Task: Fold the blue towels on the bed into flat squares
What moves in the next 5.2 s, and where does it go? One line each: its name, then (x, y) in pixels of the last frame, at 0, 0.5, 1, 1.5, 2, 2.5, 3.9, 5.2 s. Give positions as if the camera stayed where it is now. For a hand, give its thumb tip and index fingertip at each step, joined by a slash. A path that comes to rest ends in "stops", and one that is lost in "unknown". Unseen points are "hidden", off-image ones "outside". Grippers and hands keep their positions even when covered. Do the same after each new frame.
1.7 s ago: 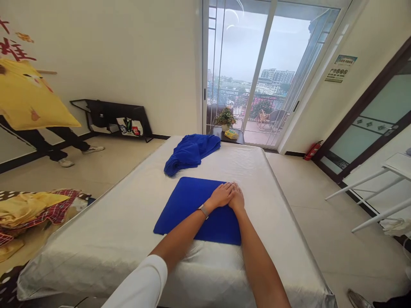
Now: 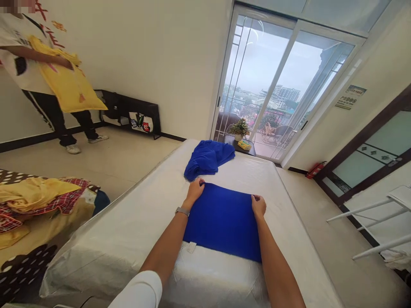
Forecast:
square blue towel with white tag: (225, 217) (231, 223) (303, 282) (234, 234) (230, 218) stops
left hand: (204, 184)/(205, 182) (202, 178)/(200, 171) (190, 179)/(185, 169) (208, 186)/(204, 183) (207, 184)/(206, 182) (234, 194)/(234, 191) (250, 209)/(247, 199) (255, 225)/(251, 212)
right hand: (253, 194)/(254, 195) (280, 199)/(283, 194) (353, 229)/(364, 226) (266, 200)/(266, 197) (257, 196)/(255, 193) (248, 202)/(251, 196) (248, 206)/(252, 199) (250, 219)/(253, 210)

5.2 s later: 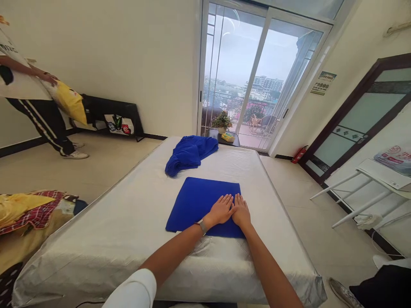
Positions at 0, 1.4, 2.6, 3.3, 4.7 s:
left hand: (235, 208)/(233, 197) (215, 231)/(218, 214) (231, 217)/(233, 204) (188, 213)/(186, 197) (200, 185)/(193, 178)
right hand: (232, 204)/(235, 196) (231, 225)/(236, 213) (231, 206)/(236, 198) (232, 205)/(236, 197) (230, 188)/(234, 183)

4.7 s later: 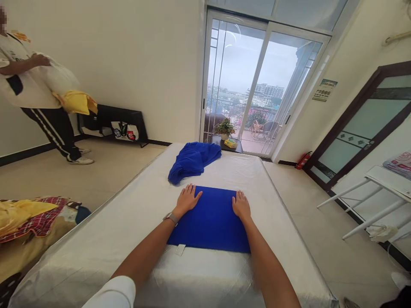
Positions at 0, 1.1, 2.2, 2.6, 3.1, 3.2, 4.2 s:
left hand: (203, 193)/(197, 185) (245, 207)/(245, 198) (199, 201)/(195, 192) (216, 211)/(213, 198) (221, 225)/(220, 209) (202, 225)/(200, 208) (236, 245)/(237, 224)
right hand: (234, 197)/(238, 191) (233, 208)/(236, 197) (234, 209)/(239, 200) (235, 217)/(239, 208) (235, 218)/(240, 208) (235, 217)/(240, 208) (236, 240)/(241, 226)

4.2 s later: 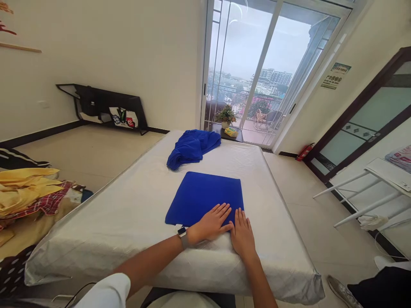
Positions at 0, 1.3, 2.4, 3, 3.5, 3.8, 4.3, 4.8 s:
left hand: (231, 227)/(233, 208) (210, 207)/(207, 191) (196, 190)/(191, 181) (192, 188)/(186, 179) (237, 194)/(236, 184) (231, 185)/(227, 178) (199, 179)/(193, 172) (199, 178)/(193, 171)
right hand: (231, 222)/(236, 210) (230, 199)/(236, 191) (231, 186)/(236, 181) (232, 185)/(236, 179) (233, 188)/(235, 180) (232, 186)/(236, 180) stops

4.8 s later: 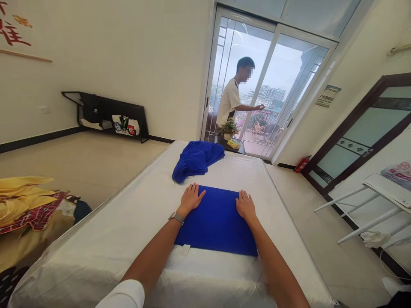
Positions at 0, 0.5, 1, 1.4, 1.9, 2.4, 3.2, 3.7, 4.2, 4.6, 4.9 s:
square blue towel with white tag: (218, 216) (218, 216) (218, 216) (218, 216) (217, 216) (216, 216) (218, 214) (218, 214) (228, 215) (249, 257) (235, 248)
left hand: (205, 192)/(198, 184) (206, 191)/(199, 183) (242, 204)/(240, 196) (205, 194)/(201, 186) (196, 186)/(194, 183) (193, 187)/(193, 185) (196, 184)/(192, 179) (194, 179)/(193, 175) (182, 174)/(179, 166) (167, 181)/(159, 173) (188, 181)/(185, 175)

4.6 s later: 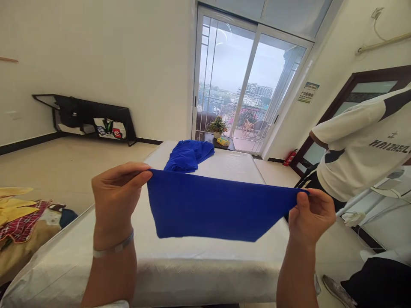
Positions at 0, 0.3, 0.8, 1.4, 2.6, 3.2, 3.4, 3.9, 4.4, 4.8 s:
square blue towel with white tag: (213, 210) (215, 221) (212, 213) (212, 208) stops
left hand: (154, 172)/(146, 165) (176, 175)/(173, 170) (191, 182)/(189, 181) (188, 182)/(191, 181) (197, 190)/(189, 182) (222, 192)/(216, 184) (236, 197)/(233, 190) (198, 196)/(191, 187) (197, 197)/(188, 188) (236, 210)/(232, 199)
right hand: (296, 190)/(305, 190) (267, 185)/(270, 181) (239, 185)/(239, 184) (237, 186)/(236, 184) (231, 192)/(234, 185) (230, 193)/(233, 187) (231, 195)/(232, 188) (230, 192)/(233, 187) (231, 204)/(236, 197) (233, 206)/(235, 198)

